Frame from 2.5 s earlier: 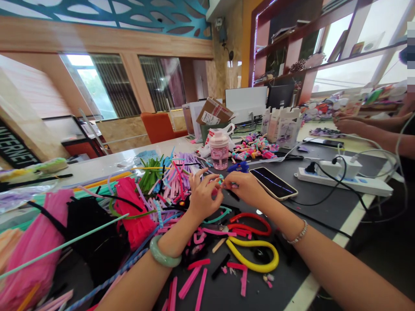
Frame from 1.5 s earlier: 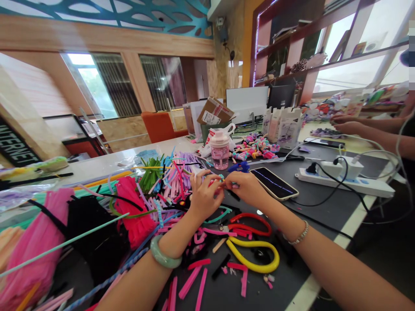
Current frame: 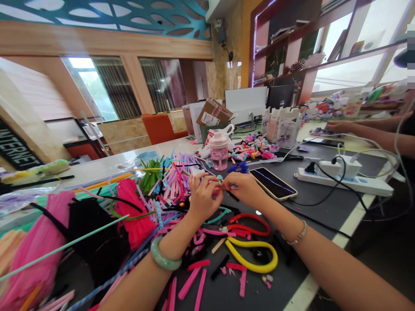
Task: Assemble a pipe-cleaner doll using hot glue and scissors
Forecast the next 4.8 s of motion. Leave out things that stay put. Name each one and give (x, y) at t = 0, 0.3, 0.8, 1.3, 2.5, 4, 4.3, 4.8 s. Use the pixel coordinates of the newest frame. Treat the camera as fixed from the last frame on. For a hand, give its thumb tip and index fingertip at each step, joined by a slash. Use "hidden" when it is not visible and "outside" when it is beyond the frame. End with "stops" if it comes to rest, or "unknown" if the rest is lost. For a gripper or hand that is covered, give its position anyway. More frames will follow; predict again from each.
left hand: (219, 189)/(221, 189) (221, 189)/(221, 189) (219, 188)/(221, 189) (219, 187)/(220, 189) (220, 188)/(222, 188) (215, 182)/(218, 185) (211, 181)/(214, 186) (190, 176)/(194, 179)

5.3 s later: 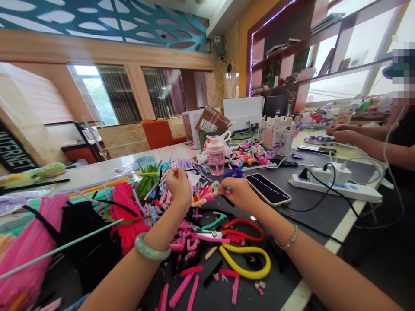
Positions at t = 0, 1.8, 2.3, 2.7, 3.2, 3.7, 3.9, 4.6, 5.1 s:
right hand: (226, 192)/(222, 196) (227, 192)/(224, 195) (227, 191)/(223, 195) (230, 191)/(225, 195) (230, 186)/(224, 193) (230, 184)/(225, 190) (229, 186)/(225, 192) (227, 184)/(226, 189) (227, 183)/(227, 190)

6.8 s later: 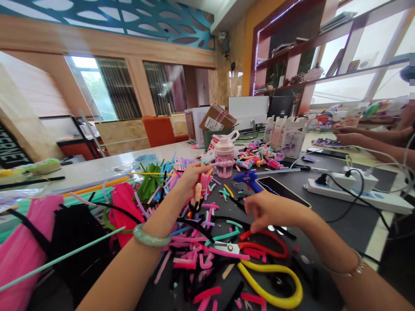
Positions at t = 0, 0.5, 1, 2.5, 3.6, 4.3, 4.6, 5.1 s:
pink pipe-cleaner doll: (202, 184) (195, 173) (190, 172) (213, 181) (217, 190) (215, 190) (210, 187) (205, 184)
red and yellow handled scissors: (258, 261) (254, 259) (254, 251) (238, 188) (237, 199) (238, 198) (241, 193) (236, 201)
left hand: (214, 168)/(206, 170) (196, 156)/(191, 161) (190, 153)/(186, 156) (218, 162)/(209, 170) (218, 169)/(213, 170) (216, 169)/(210, 177) (212, 165)/(206, 171) (205, 163)/(206, 167)
right hand: (249, 227)/(248, 217) (270, 283)/(261, 250) (267, 257)/(258, 243) (229, 199)/(238, 185) (224, 193)/(240, 211) (226, 190)/(240, 209) (231, 187)/(240, 203) (229, 202)/(241, 206)

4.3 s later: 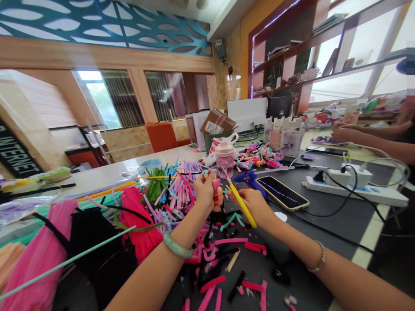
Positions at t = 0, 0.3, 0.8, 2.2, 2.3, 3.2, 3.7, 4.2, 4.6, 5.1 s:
pink pipe-cleaner doll: (217, 190) (212, 187) (207, 185) (226, 194) (226, 194) (229, 195) (230, 196) (230, 192) (233, 196) (234, 198)
red and yellow handled scissors: (237, 196) (241, 191) (237, 200) (244, 215) stops
left hand: (217, 171)/(211, 178) (213, 167)/(207, 172) (206, 165)/(207, 169) (240, 181)/(236, 177) (240, 181)/(236, 177) (243, 180)/(234, 181) (245, 180)/(238, 182) (240, 173)/(234, 182) (247, 178)/(242, 176) (244, 179)/(244, 173)
right hand: (226, 189)/(240, 206) (230, 186)/(240, 202) (230, 201)/(242, 205) (238, 182)/(238, 181) (239, 182)/(239, 181) (239, 181)/(241, 184) (240, 181)/(244, 183) stops

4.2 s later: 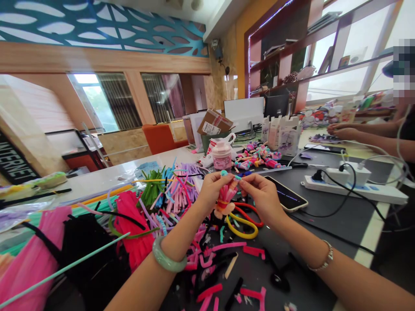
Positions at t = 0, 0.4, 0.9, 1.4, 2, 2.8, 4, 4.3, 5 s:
pink pipe-cleaner doll: (226, 195) (229, 199) (230, 201) (235, 198) (236, 191) (228, 200) stops
left hand: (235, 175)/(230, 184) (244, 179)/(239, 178) (240, 181)/(240, 174) (235, 180)/(240, 176) (237, 184)/(241, 179) (242, 187)/(242, 183) (238, 186)/(237, 182) stops

